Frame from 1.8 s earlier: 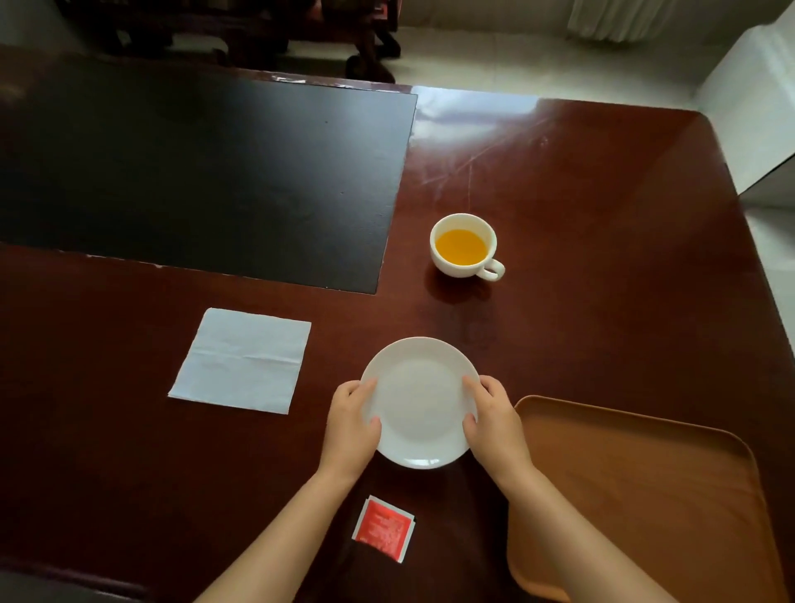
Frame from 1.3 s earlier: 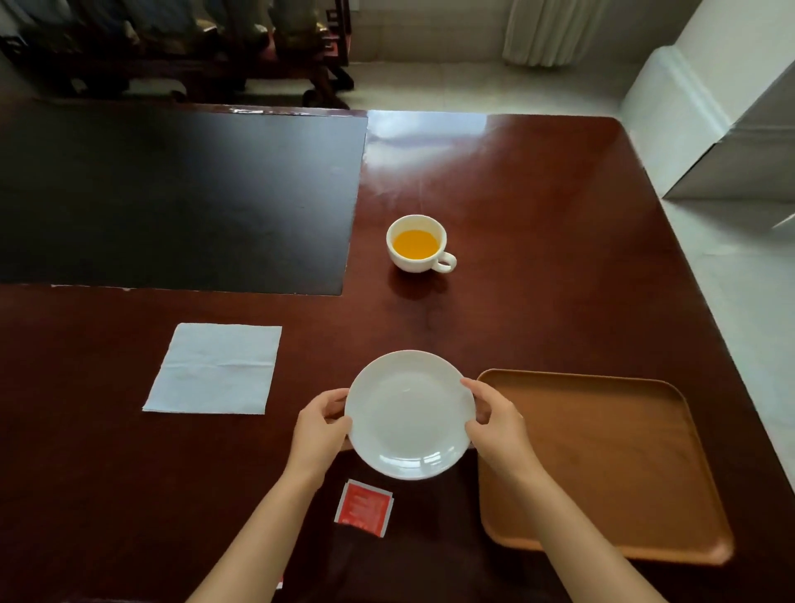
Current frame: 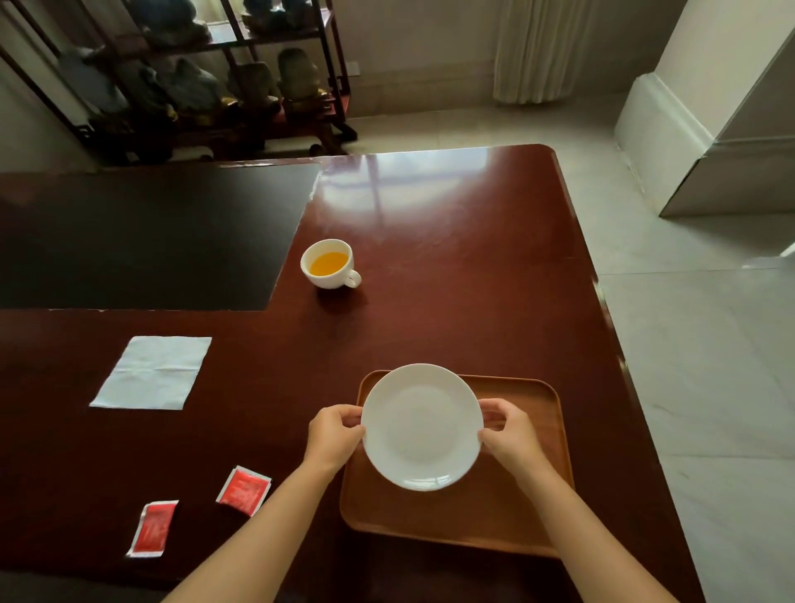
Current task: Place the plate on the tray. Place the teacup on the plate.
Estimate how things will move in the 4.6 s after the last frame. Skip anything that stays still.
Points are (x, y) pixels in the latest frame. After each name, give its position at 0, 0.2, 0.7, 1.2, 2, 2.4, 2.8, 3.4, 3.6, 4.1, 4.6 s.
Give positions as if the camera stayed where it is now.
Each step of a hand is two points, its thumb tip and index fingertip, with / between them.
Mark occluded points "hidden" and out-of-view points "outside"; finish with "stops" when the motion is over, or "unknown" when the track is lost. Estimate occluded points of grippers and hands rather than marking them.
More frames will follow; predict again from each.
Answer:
white teacup with tea: (328, 264) (328, 264) (328, 264) (328, 264) (328, 263) (326, 276) (329, 306) (345, 320) (362, 334) (406, 400) (416, 423)
left hand: (365, 428)/(367, 412) (365, 432)/(367, 416) (360, 420)/(358, 415) (317, 349)/(306, 327) (318, 285)/(315, 233) (322, 300)/(316, 250) (323, 328)/(312, 285) (334, 350)/(324, 300) (349, 365)/(339, 312) (402, 437)/(383, 374) (414, 460)/(393, 397)
right hand: (470, 430)/(471, 404) (468, 434)/(468, 409) (470, 425)/(471, 408) (387, 327)/(396, 308) (334, 283)/(352, 241) (335, 298)/(345, 254) (340, 331)/(350, 284) (359, 346)/(364, 295) (378, 363)/(381, 306) (427, 430)/(425, 365) (438, 453)/(433, 388)

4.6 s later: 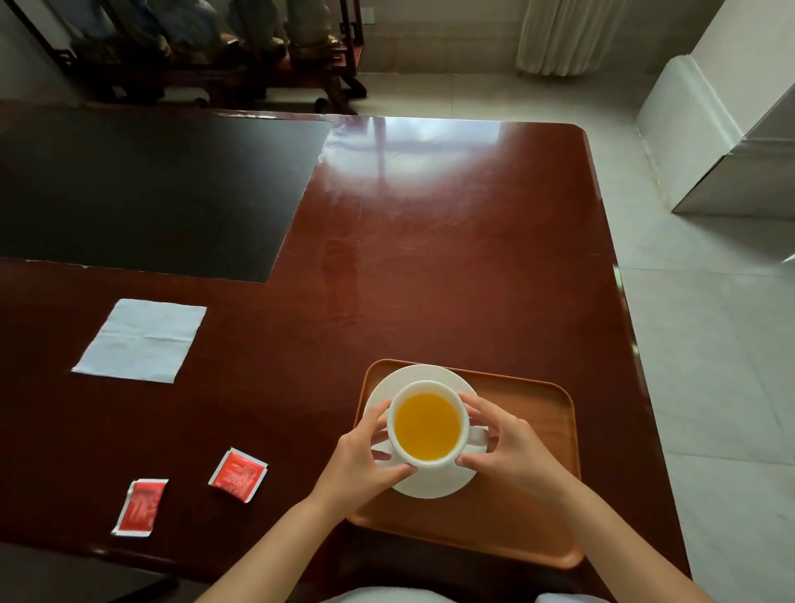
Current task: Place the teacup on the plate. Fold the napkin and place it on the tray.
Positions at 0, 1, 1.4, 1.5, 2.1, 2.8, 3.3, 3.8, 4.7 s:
left hand: (424, 463)/(407, 396) (417, 462)/(401, 383) (398, 437)/(390, 384) (379, 422)/(374, 392) (166, 487)/(149, 468) outside (53, 388)/(49, 358) (103, 362)/(82, 355) (98, 342)/(109, 339)
right hand: (450, 457)/(451, 389) (465, 441)/(460, 412) (459, 423)/(457, 401) (437, 426)/(437, 408) (238, 488)/(228, 466) (57, 526)/(50, 497) (112, 367)/(127, 326) (149, 355)/(178, 322) (156, 337)/(178, 306)

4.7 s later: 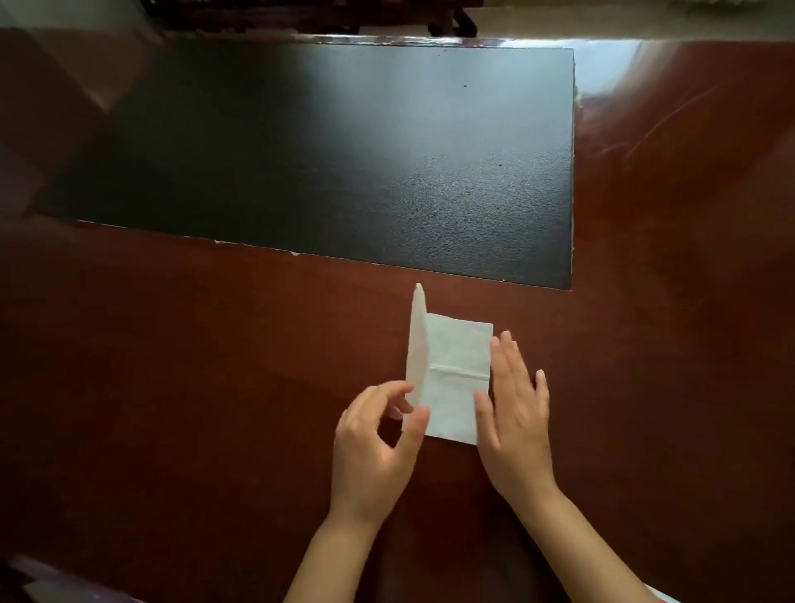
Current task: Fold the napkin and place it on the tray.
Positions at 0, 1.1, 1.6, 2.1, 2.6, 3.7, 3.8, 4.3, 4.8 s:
white paper napkin: (445, 373) (456, 377) (452, 381) (452, 369) (450, 349) (449, 350) (451, 348) (464, 345) (598, 460)
left hand: (424, 398)/(419, 387) (445, 399)/(451, 345) (428, 486)/(422, 401) (416, 385)/(425, 372) (421, 357)/(413, 323) (423, 335)/(404, 315) (428, 332)/(414, 325) (446, 336)/(452, 334) (554, 453)/(561, 440)
right hand: (478, 385)/(492, 333) (468, 389)/(474, 342) (465, 440)/(464, 408) (455, 413)/(462, 388) (474, 362)/(486, 341) (476, 366)/(484, 321) (476, 366)/(483, 323) (507, 345)/(543, 307) (645, 468)/(648, 467)

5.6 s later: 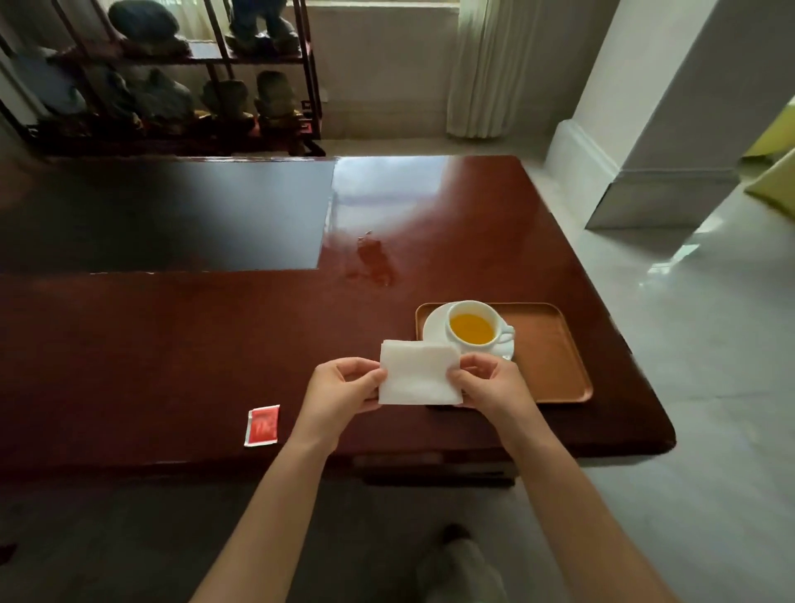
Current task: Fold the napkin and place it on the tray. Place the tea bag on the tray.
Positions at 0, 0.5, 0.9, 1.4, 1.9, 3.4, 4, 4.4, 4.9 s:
white paper napkin: (420, 373) (542, 337) (551, 324) (537, 327) stops
red tea bag packet: (330, 396) (330, 396) (330, 396) (330, 396) (330, 396) (330, 396) (325, 391) (320, 386) (278, 368)
red tea bag packet: (262, 425) (262, 425) (262, 425) (262, 425) (262, 425) (262, 425) (272, 414) (265, 406) (258, 382)
left hand: (384, 369)/(386, 367) (517, 336)/(523, 335) (536, 319)/(527, 306) (570, 360)/(553, 328) (565, 360)/(548, 330) (299, 438)/(280, 412) (281, 428)/(277, 404) (259, 414)/(265, 404) (244, 368)/(252, 362)
right hand: (444, 367)/(442, 366) (571, 335)/(573, 329) (572, 322)/(573, 317) (551, 321)/(551, 315) (551, 347)/(545, 327) (350, 404)/(340, 381) (345, 405)/(335, 397) (334, 399)/(329, 394) (274, 359)/(273, 356)

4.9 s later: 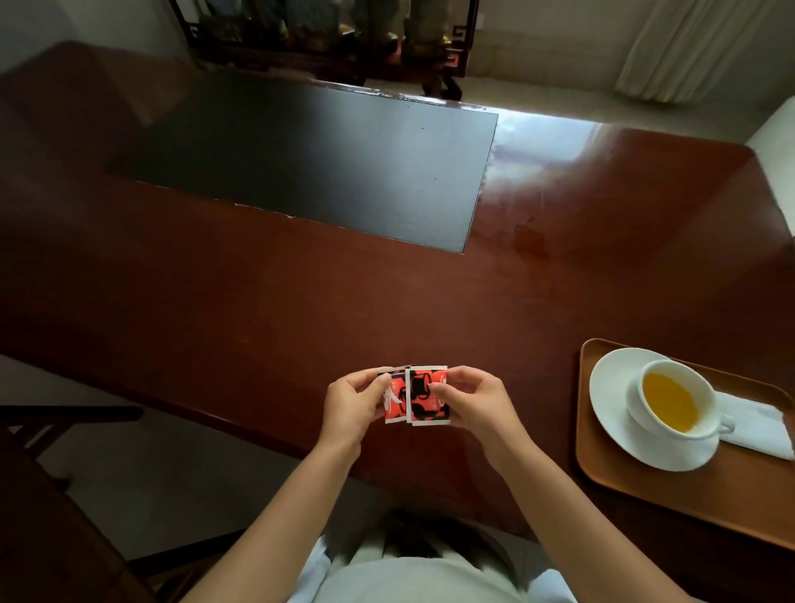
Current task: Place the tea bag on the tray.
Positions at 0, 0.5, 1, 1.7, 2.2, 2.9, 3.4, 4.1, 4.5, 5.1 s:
white teacup with tea: (673, 400) (673, 400) (673, 400) (673, 400) (673, 400) (673, 400) (673, 400) (648, 401) (647, 405) (662, 416)
red tea bag packet: (429, 395) (475, 395) (594, 444) outside outside (794, 507) outside stops
red tea bag packet: (396, 395) (450, 395) (568, 435) (779, 505) (762, 490) (782, 495) (777, 502) stops
left hand: (386, 378)/(395, 371) (460, 390)/(453, 362) (575, 433)/(586, 411) (782, 495)/(785, 477) (773, 487)/(745, 453) outside/(777, 489) (612, 392)/(612, 378) (591, 381)/(593, 375) (591, 387)/(594, 383) (592, 399)/(593, 392)
right hand: (429, 385)/(429, 382) (476, 379)/(484, 371) (591, 428)/(598, 419) outside outside (792, 530)/(793, 488) (750, 427)/(746, 400) (707, 414)/(701, 401) (704, 419)/(700, 406) (713, 446)/(711, 399)

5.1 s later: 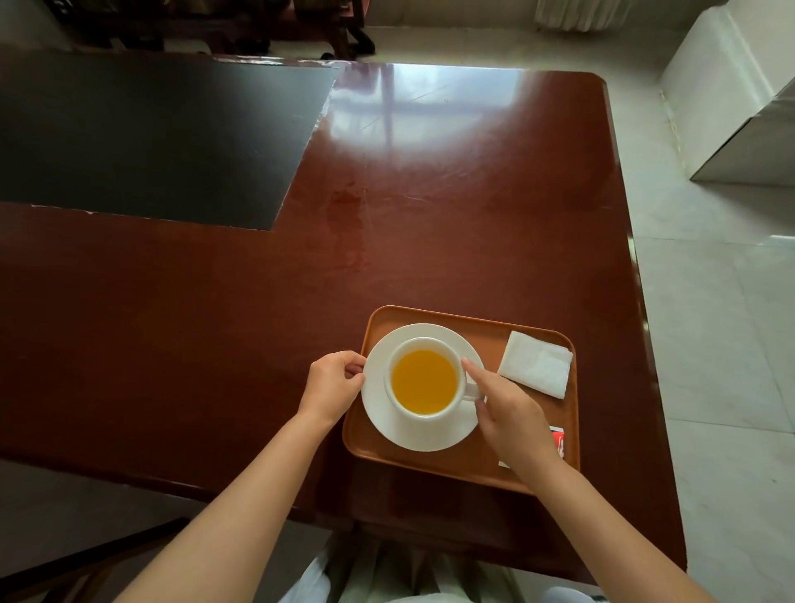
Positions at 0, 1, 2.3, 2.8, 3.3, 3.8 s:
red tea bag packet: (504, 464) (504, 464) hidden (524, 438) (521, 431) (514, 427)
left hand: (364, 371)/(370, 363) (365, 368)/(370, 359) (559, 428)/(531, 376) (540, 503)/(517, 455) (543, 501)/(530, 442) (545, 501)/(532, 442)
right hand: (472, 403)/(463, 356) (472, 397)/(465, 351) (560, 392)/(545, 368) (547, 488)/(540, 453) (554, 464)/(548, 439) (558, 443)/(553, 414)

